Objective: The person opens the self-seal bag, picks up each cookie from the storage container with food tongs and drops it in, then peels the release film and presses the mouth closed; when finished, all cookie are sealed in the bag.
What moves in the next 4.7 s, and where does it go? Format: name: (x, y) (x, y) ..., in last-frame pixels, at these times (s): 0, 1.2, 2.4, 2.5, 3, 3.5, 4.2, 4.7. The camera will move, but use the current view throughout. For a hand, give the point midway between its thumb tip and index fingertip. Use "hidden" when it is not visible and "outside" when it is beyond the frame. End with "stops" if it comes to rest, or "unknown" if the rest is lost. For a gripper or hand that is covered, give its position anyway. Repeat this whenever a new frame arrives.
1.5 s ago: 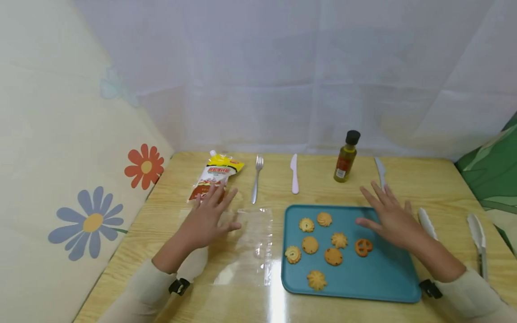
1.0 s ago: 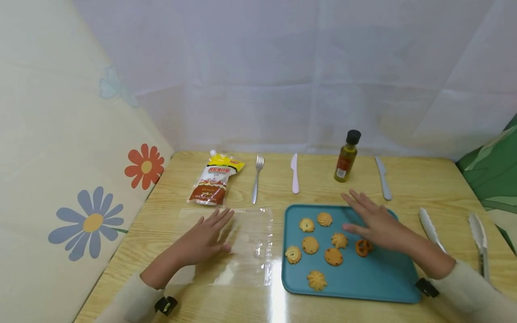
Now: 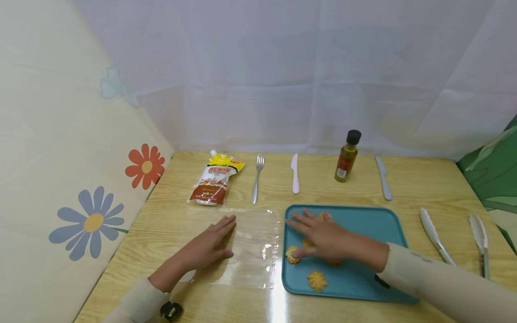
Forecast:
clear plastic self-seal bag: (238, 248) (239, 246) (239, 241) (239, 241) (238, 241) (239, 235) stops
left hand: (219, 234) (221, 233) (213, 238) (212, 238) (210, 235) (204, 227) (204, 227) unknown
right hand: (273, 234) (258, 242) unknown

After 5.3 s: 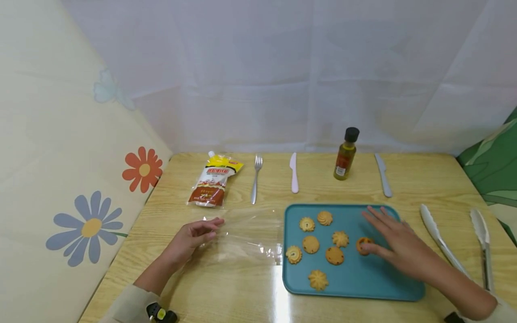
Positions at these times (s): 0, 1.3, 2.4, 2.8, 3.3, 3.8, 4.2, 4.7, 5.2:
white and metal food tongs: (465, 256) (465, 256) (465, 252) (463, 249) (452, 232) (418, 247) (408, 251) (403, 254) (404, 254)
right hand: (342, 226) (449, 240) (450, 241) (448, 231) (434, 223) (397, 241) (385, 251) (381, 255) (382, 254)

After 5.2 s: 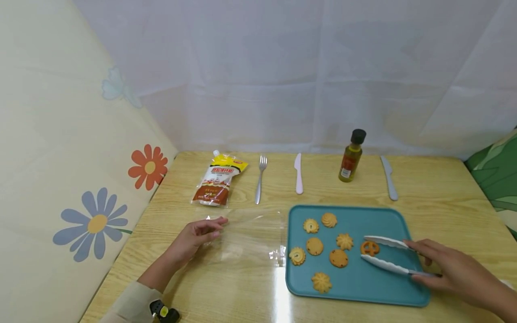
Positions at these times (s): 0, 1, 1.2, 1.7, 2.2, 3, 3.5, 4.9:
white and metal food tongs: (410, 258) (393, 245) (384, 242) (361, 234) (337, 231) (301, 227) (284, 230) (284, 235)
pretzel-shaped cookie: (370, 249) (354, 236) (346, 234) (325, 231) (302, 230) (268, 233) (252, 234) (243, 241)
right hand: (386, 258) (368, 244) (361, 240) (338, 232) (315, 229) (280, 227) (262, 228) (264, 232)

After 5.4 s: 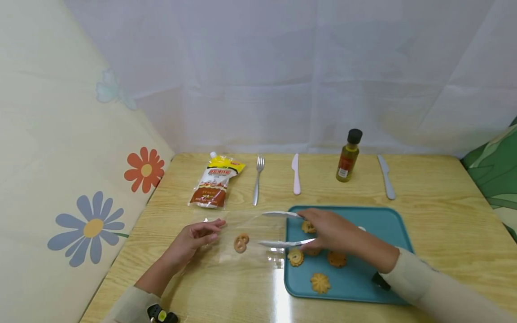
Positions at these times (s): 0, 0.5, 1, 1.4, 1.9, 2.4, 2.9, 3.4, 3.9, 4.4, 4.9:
white and metal food tongs: (302, 229) (322, 227) (338, 220) (356, 221) (364, 223) (362, 223) (362, 222) (360, 221) (360, 220) (359, 221) (354, 220)
right hand: (281, 229) (301, 226) (320, 219) (337, 219) (344, 222) (342, 222) (342, 221) (340, 220) (340, 220) (340, 220) (336, 219)

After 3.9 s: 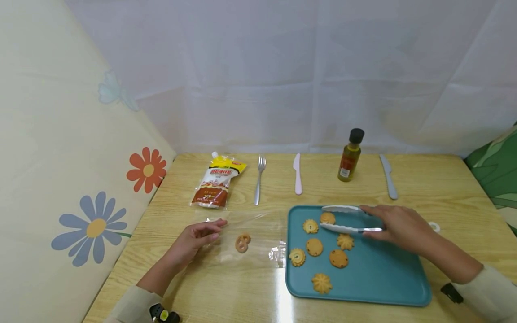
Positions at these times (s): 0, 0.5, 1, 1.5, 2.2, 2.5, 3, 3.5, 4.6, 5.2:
white and metal food tongs: (362, 220) (361, 221) (356, 220) (339, 221) (309, 230) (295, 232) (276, 234) (273, 236) (296, 233) (325, 235)
round swirl butter cookie: (327, 218) (327, 218) (322, 218) (306, 221) (277, 233) (263, 237) (245, 239) (242, 241) stops
right hand: (342, 220) (342, 220) (337, 219) (322, 221) (292, 228) (278, 230) (259, 232) (254, 234) (279, 231) (308, 234)

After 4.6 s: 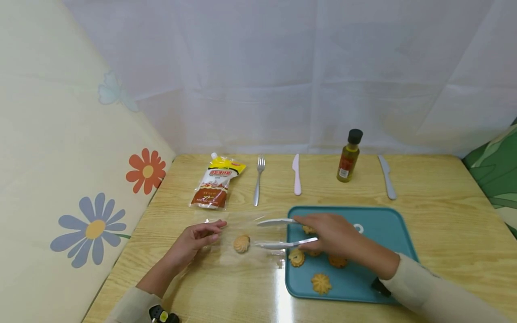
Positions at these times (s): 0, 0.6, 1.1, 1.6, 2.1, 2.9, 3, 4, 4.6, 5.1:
white and metal food tongs: (295, 233) (324, 235) (349, 240) (367, 246) (361, 260) (350, 260) (350, 259) (350, 252) (339, 240) (321, 230)
flower-shaped ridged butter cookie: (322, 284) (322, 284) (322, 284) (322, 284) (322, 284) (319, 280) (319, 279) (315, 266) (303, 252) (286, 240)
right hand: (279, 231) (307, 235) (330, 238) (347, 244) (341, 256) (331, 256) (331, 256) (331, 247) (320, 236) (304, 228)

